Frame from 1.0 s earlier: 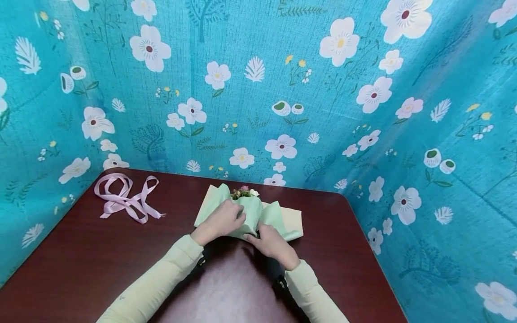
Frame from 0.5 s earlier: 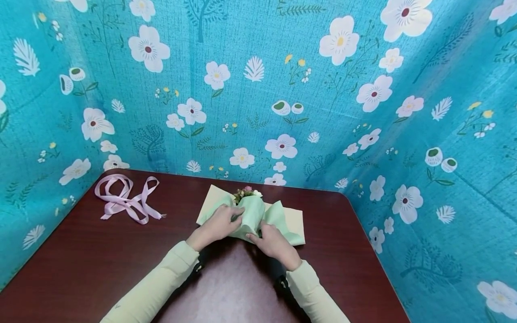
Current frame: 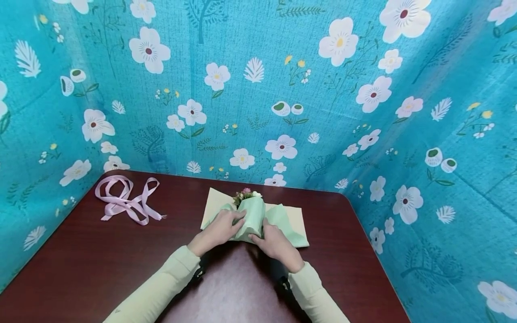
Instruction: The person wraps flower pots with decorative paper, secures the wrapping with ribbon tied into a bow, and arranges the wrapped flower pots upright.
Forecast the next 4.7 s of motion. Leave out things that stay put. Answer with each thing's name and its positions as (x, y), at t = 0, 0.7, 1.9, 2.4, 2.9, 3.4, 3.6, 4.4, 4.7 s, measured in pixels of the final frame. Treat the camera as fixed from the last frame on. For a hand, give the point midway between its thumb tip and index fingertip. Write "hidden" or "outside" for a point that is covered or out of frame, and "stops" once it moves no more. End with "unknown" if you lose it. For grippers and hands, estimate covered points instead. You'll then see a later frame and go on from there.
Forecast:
left hand: (250, 216) (250, 216) (240, 214) (227, 208) (218, 206) (210, 208) (208, 211) (215, 223) (218, 218)
right hand: (260, 227) (259, 221) (252, 226) (251, 223) (250, 224) (249, 225) (248, 225) (251, 224) (254, 226)

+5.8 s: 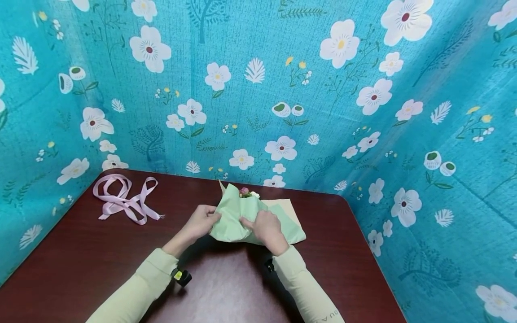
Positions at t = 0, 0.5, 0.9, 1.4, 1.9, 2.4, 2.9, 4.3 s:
small pot of pink and white flowers: (247, 193) (246, 193) (243, 195) (236, 195) (238, 194) stops
left hand: (227, 216) (228, 216) (220, 230) (219, 230) (215, 225) (215, 223) (207, 226) (226, 215)

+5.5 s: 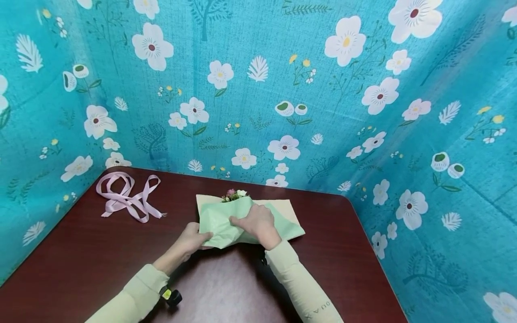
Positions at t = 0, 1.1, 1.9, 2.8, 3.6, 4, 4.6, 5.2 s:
left hand: (217, 236) (231, 228) (229, 219) (242, 215) (237, 204) (244, 204) (252, 213) (251, 214)
right hand: (244, 221) (244, 221) (246, 223) (249, 233) (247, 232) (247, 232) (265, 220) (279, 224)

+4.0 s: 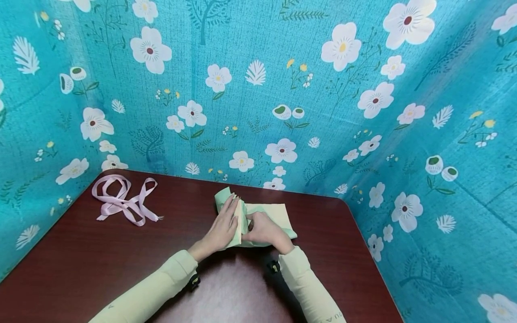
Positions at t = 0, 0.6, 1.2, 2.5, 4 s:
small pot of pink and white flowers: (236, 197) (239, 199) (238, 199) (241, 200) (249, 201)
left hand: (242, 207) (250, 216) (248, 217) (254, 219) (258, 220)
right hand: (244, 235) (262, 223) (276, 226) (289, 227) (289, 219)

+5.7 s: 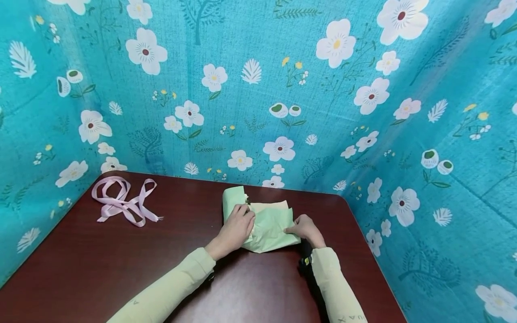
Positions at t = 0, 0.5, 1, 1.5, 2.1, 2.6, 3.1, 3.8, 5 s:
green and cream wrapping paper: (258, 223) (257, 218) (252, 217) (248, 217) (249, 217) (251, 218) (251, 218) (248, 218) (246, 216)
right hand: (296, 231) (289, 219) (276, 217) (267, 214) (268, 213) (273, 209) (271, 205) (262, 210) (253, 227)

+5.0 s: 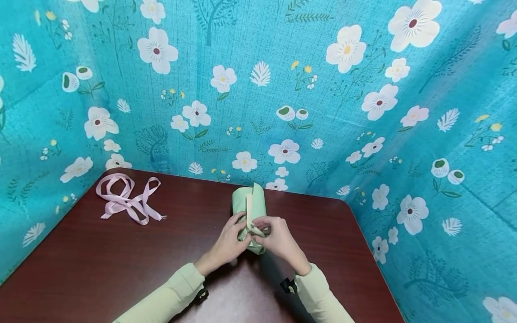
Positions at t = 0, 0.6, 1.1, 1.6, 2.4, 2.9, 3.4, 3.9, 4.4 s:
left hand: (257, 228) (256, 233) (249, 224) (249, 214) (248, 214) (247, 212) (250, 217) (250, 217) (246, 219)

